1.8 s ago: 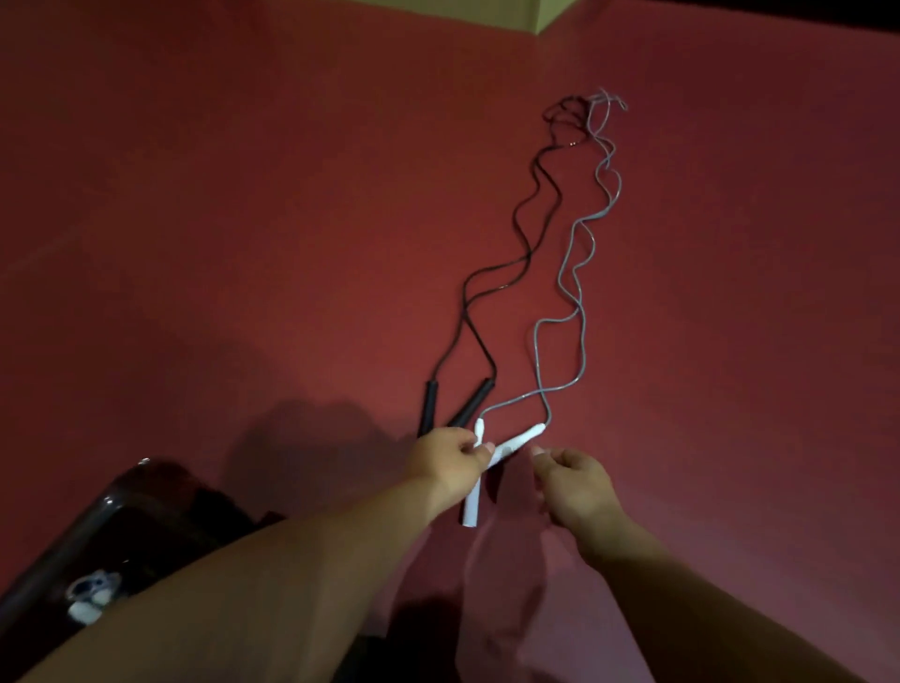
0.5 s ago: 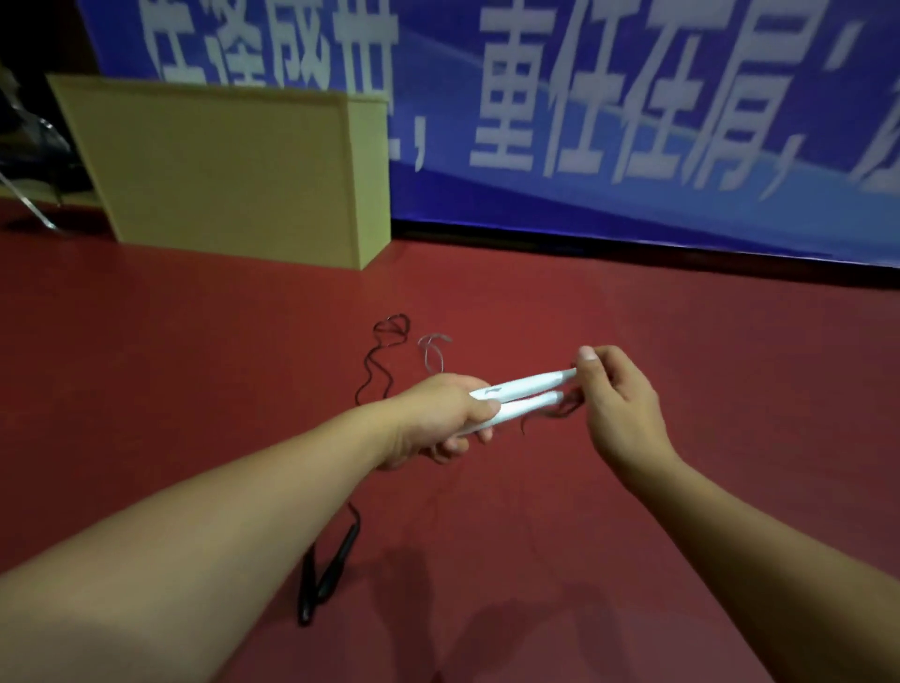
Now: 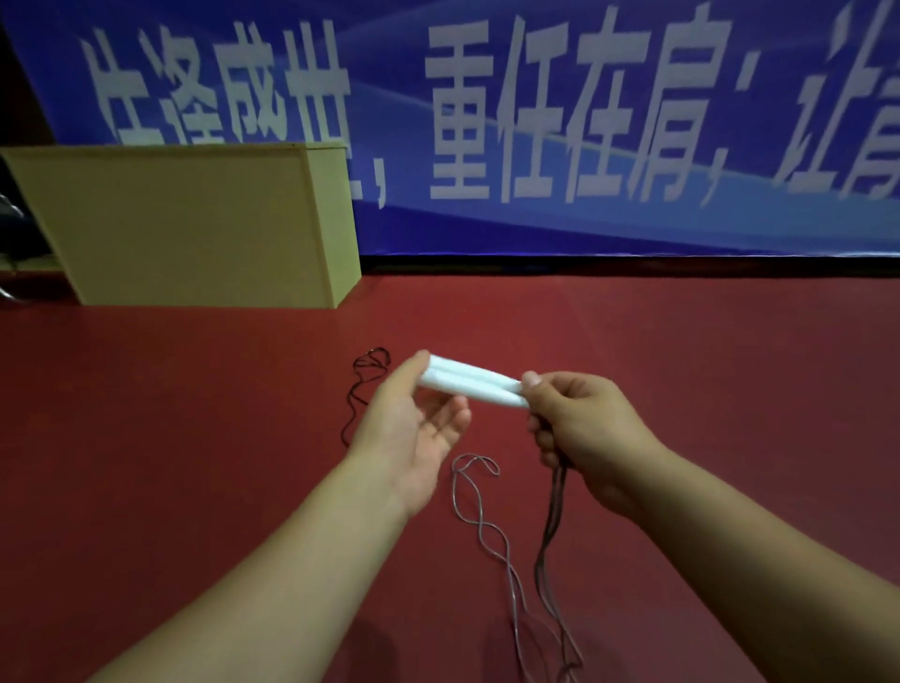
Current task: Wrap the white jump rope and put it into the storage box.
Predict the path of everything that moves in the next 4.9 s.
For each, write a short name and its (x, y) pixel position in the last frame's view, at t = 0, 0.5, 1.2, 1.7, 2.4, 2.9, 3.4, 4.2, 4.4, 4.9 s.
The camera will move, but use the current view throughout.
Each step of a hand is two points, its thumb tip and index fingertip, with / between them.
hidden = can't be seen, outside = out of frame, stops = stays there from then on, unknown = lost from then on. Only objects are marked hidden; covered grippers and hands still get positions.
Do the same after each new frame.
white-handled jump rope with gray cord: (475, 383) (412, 401) (462, 478) (476, 478) (490, 472) (488, 457) (495, 475) (450, 414) (425, 396) (430, 437)
left hand: (435, 357)/(450, 372) (437, 391)/(445, 397) (474, 450)/(465, 508) (488, 408)/(518, 509) (519, 475)/(512, 509) (490, 467)/(478, 491) (493, 476)/(487, 516) (459, 424)/(458, 442) (429, 406)/(429, 426) (430, 450)/(428, 457)
right hand: (524, 375)/(515, 402) (485, 431)/(467, 476) (521, 399)/(513, 436) (503, 410)/(506, 443) (514, 418)/(515, 466) (561, 426)/(557, 437) (577, 408)/(583, 430) (517, 442)/(522, 468) (509, 453)/(504, 473) (494, 478)/(518, 490)

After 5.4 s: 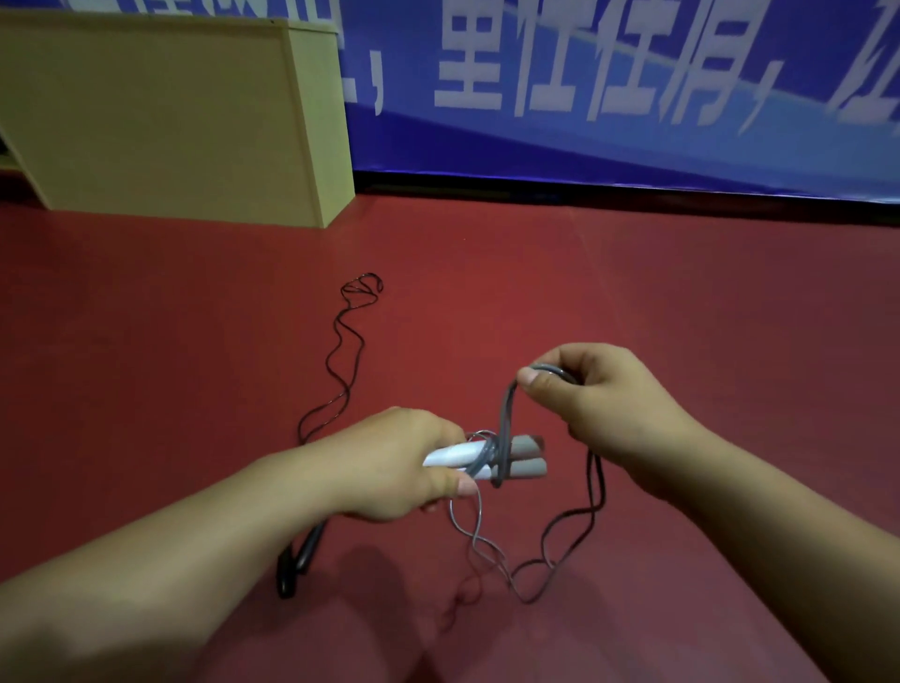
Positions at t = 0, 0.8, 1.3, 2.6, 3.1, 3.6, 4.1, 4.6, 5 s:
white-handled jump rope with gray cord: (481, 459) (467, 378) (413, 368) (507, 419) (441, 358) (424, 365) (480, 440) (530, 453) (508, 376)
left hand: (470, 483)/(446, 479) (470, 401)/(465, 417) (418, 380)/(420, 393) (506, 445)/(499, 464) (444, 377)/(442, 404) (420, 384)/(416, 398) (469, 461)/(452, 463) (494, 483)/(501, 483) (494, 409)/(489, 425)
right hand: (517, 370)/(528, 392) (506, 394)/(508, 428) (488, 416)/(503, 439) (496, 429)/(482, 428) (474, 425)/(448, 417) (464, 425)/(473, 452) (504, 398)/(509, 404) (533, 393)/(536, 376) (513, 404)/(504, 412)

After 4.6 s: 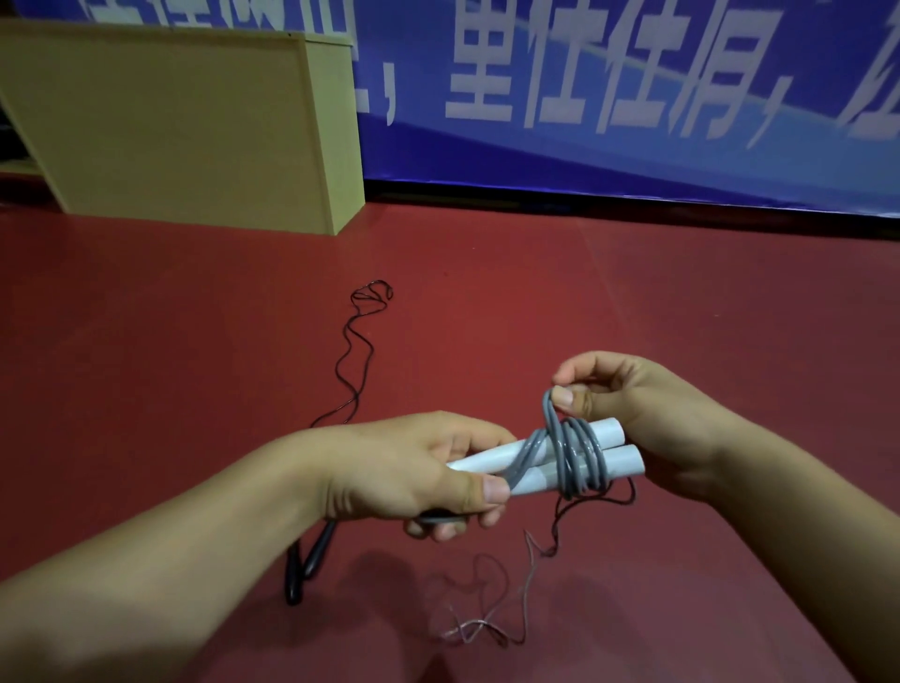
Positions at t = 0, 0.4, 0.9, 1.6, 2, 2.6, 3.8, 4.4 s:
white-handled jump rope with gray cord: (548, 462) (526, 386) (439, 339) (469, 432) (514, 474) (548, 447) (443, 399) (504, 471)
left hand: (514, 491)/(520, 492) (514, 418)/(508, 434) (432, 366)/(431, 384) (450, 451)/(423, 460) (486, 493)/(463, 488) (509, 478)/(507, 485) (427, 415)/(412, 416) (466, 480)/(466, 477)
right hand: (552, 403)/(554, 386) (529, 414)/(521, 421) (494, 419)/(496, 428) (498, 417)/(512, 439) (525, 412)/(529, 422) (526, 455)/(521, 445) (481, 408)/(495, 438) (517, 398)/(523, 413)

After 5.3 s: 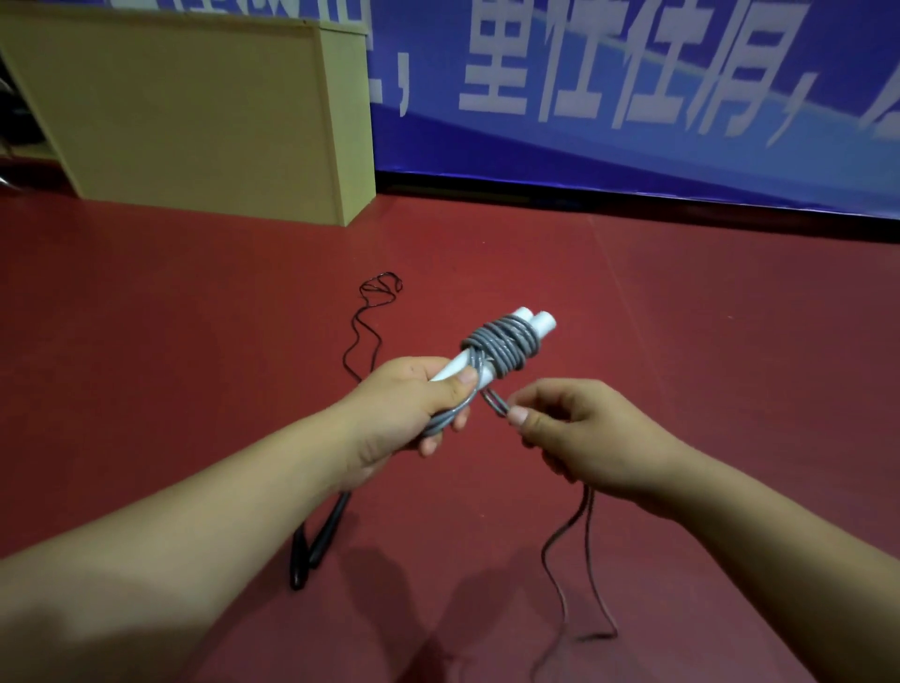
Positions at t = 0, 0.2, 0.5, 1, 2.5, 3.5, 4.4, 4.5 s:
white-handled jump rope with gray cord: (492, 352) (477, 355) (482, 364) (461, 361) (554, 488) (446, 343) (539, 490) (545, 492)
left hand: (476, 374)/(478, 401) (465, 374)/(460, 403) (465, 381)/(455, 402) (448, 375)/(433, 391) (517, 491)/(513, 490) (433, 363)/(429, 377) (495, 482)/(495, 476) (495, 486)/(497, 478)
right hand: (510, 407)/(508, 421) (503, 413)/(502, 429) (504, 403)/(512, 438) (486, 416)/(506, 448) (543, 398)/(555, 412) (486, 431)/(497, 458) (528, 387)/(546, 415) (528, 392)/(545, 414)

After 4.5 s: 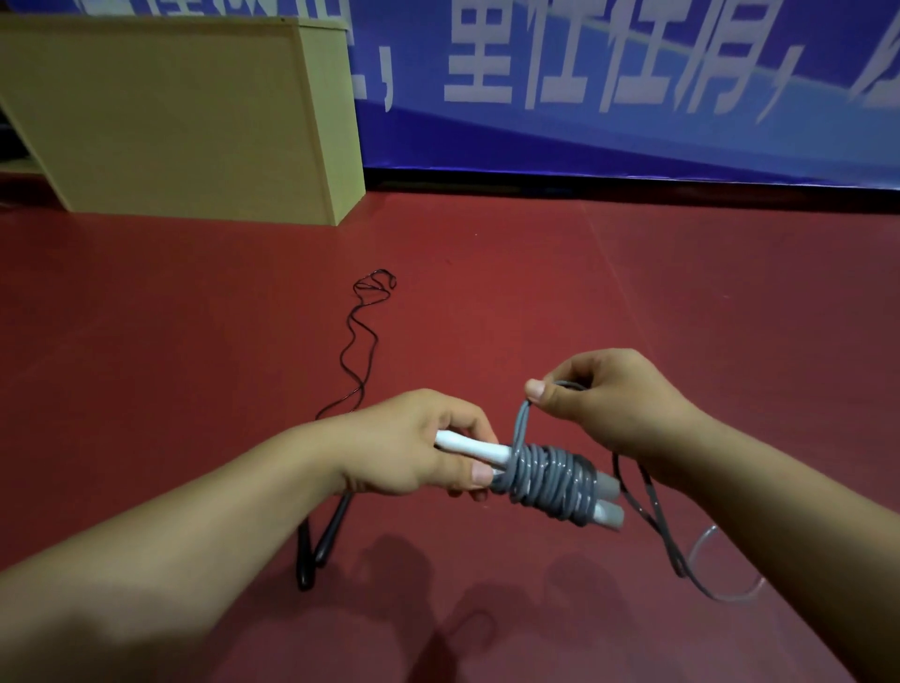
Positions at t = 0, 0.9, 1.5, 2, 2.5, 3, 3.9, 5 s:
white-handled jump rope with gray cord: (541, 480) (474, 327) (460, 393) (507, 470) (523, 478) (579, 497) (505, 335) (483, 430)
left hand: (491, 477)/(493, 469) (459, 347)/(459, 359) (447, 404)/(425, 412) (473, 466)/(457, 470) (489, 473)/(472, 477) (510, 480)/(513, 480) (470, 348)/(470, 368) (457, 421)/(448, 419)
right hand: (519, 381)/(538, 402) (477, 412)/(479, 422) (482, 405)/(496, 423) (497, 411)/(501, 424) (499, 408)/(507, 417) (527, 422)/(540, 427) (484, 414)/(470, 403) (505, 407)/(506, 423)

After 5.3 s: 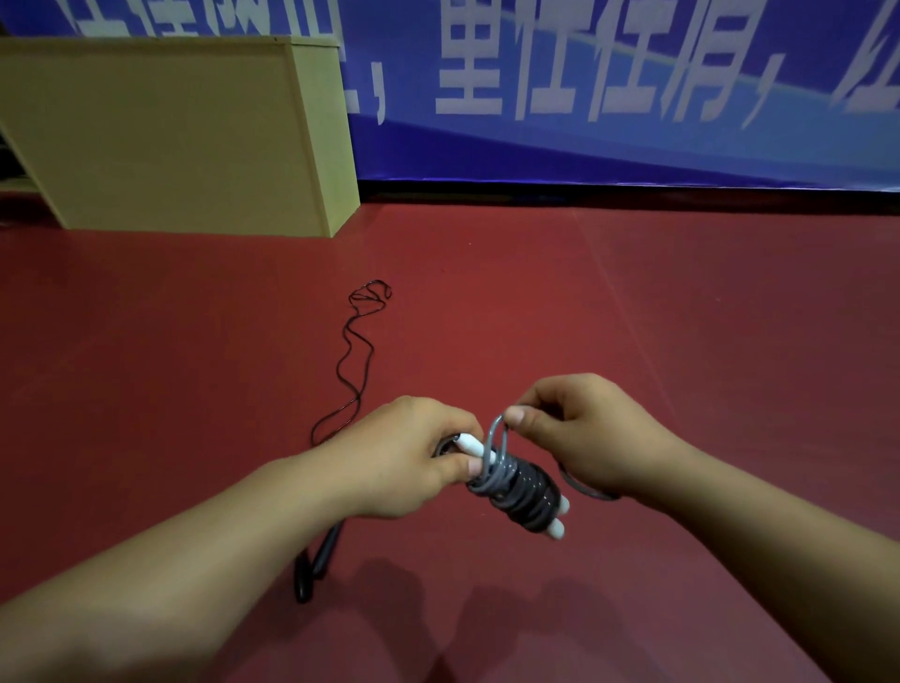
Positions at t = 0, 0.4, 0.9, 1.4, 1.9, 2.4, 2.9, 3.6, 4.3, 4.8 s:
white-handled jump rope with gray cord: (513, 489) (560, 483) (494, 328) (468, 385) (468, 415) (475, 453) (499, 496) (514, 413) (431, 444) (443, 445)
left hand: (480, 459)/(468, 464) (488, 446)/(487, 453) (449, 344)/(458, 362) (442, 376)/(428, 389) (455, 403)/(452, 405) (460, 420)/(463, 422) (470, 440)/(474, 451) (456, 343)/(483, 363) (452, 345)/(486, 379) (483, 344)/(497, 395)
right hand: (506, 406)/(511, 424) (513, 408)/(526, 422) (456, 408)/(481, 444) (469, 440)/(456, 448) (470, 452)/(502, 463) (486, 434)/(507, 480) (500, 386)/(506, 407) (520, 329)/(510, 355) (464, 357)/(475, 404) (483, 343)/(476, 374)

